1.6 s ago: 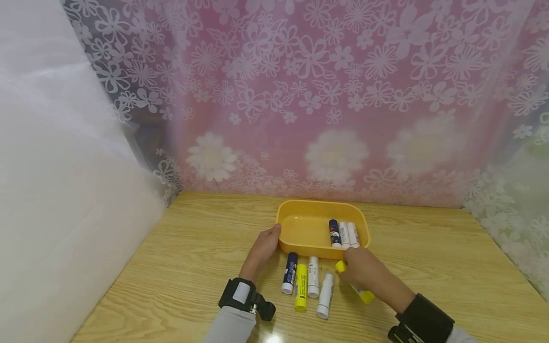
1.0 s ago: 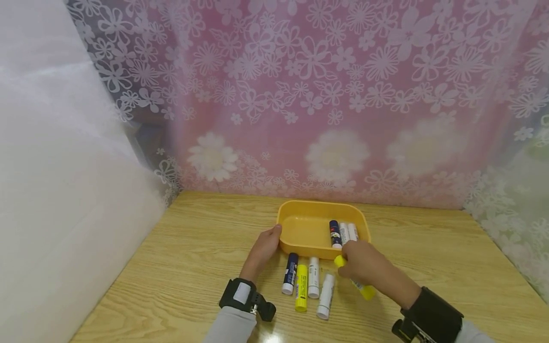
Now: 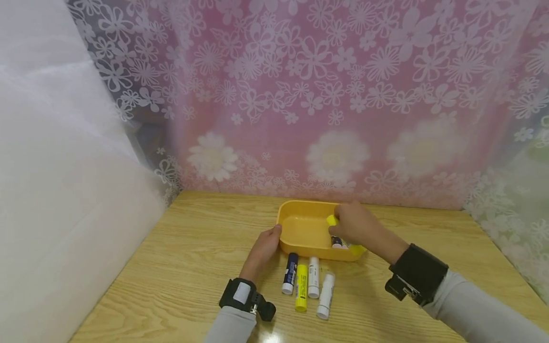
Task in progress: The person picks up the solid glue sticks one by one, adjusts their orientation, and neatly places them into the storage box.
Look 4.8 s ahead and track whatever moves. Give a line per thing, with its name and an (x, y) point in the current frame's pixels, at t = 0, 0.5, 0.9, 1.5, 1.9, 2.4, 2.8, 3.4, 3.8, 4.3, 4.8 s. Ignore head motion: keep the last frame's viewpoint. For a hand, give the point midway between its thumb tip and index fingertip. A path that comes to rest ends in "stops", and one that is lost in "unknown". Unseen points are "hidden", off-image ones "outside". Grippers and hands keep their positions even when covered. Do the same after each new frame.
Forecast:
yellow glue stick: (344, 235) (337, 219) (337, 214) (333, 208) (332, 209) (331, 220) (330, 230) (328, 233) stops
right hand: (338, 229) (332, 215) (332, 213) (331, 206) (330, 203) (331, 210) (328, 218) (330, 222) (330, 225) stops

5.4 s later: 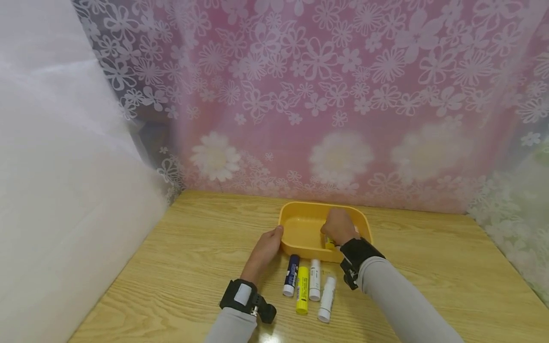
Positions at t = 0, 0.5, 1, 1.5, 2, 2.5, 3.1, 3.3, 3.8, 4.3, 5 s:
right hand: (333, 228) (332, 229) (332, 228) (331, 227) (333, 211) (364, 192) (373, 221) (372, 227) (372, 234) stops

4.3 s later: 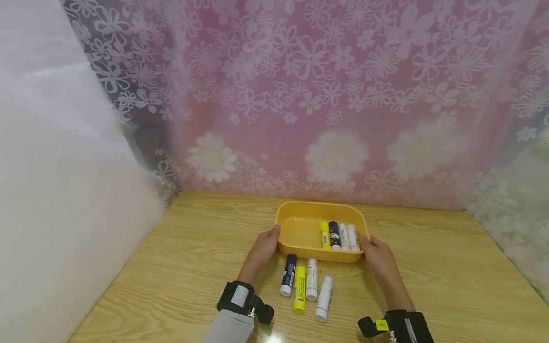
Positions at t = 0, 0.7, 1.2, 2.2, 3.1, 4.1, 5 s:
left hand: (284, 227) (284, 227) (284, 228) (283, 232) (281, 230) (288, 233) (294, 270)

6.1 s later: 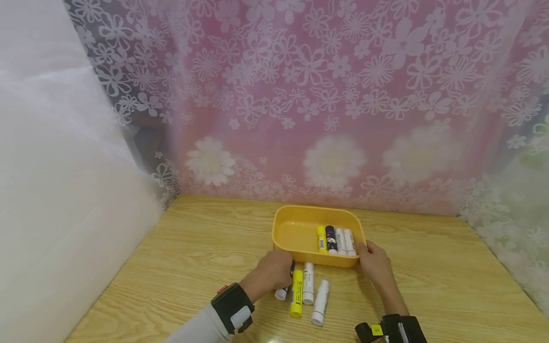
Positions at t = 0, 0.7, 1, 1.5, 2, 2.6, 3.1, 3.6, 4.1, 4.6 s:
dark blue glue stick: (286, 280) (284, 280) (284, 278) (285, 279) (284, 278) (283, 278) (280, 276) (281, 272) (287, 261) (302, 231)
left hand: (291, 279) (290, 280) (291, 280) (292, 279) (290, 278) (290, 277) (288, 274) (289, 271) (293, 261) (309, 234)

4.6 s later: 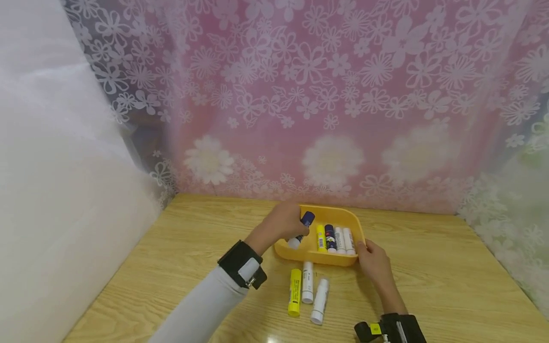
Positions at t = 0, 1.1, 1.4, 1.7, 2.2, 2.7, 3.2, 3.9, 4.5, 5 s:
dark blue glue stick: (301, 231) (315, 219) (316, 227) (316, 233) (316, 234) (314, 236) stops
left hand: (308, 233) (323, 215) (321, 227) (321, 232) (321, 234) (320, 235) (319, 235) stops

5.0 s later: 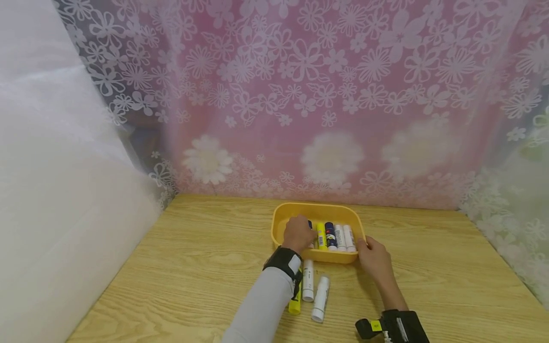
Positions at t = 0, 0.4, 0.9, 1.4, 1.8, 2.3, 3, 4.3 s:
left hand: (315, 234) (314, 231) (308, 226) (302, 222) (302, 220) (308, 223) (318, 254) (300, 286)

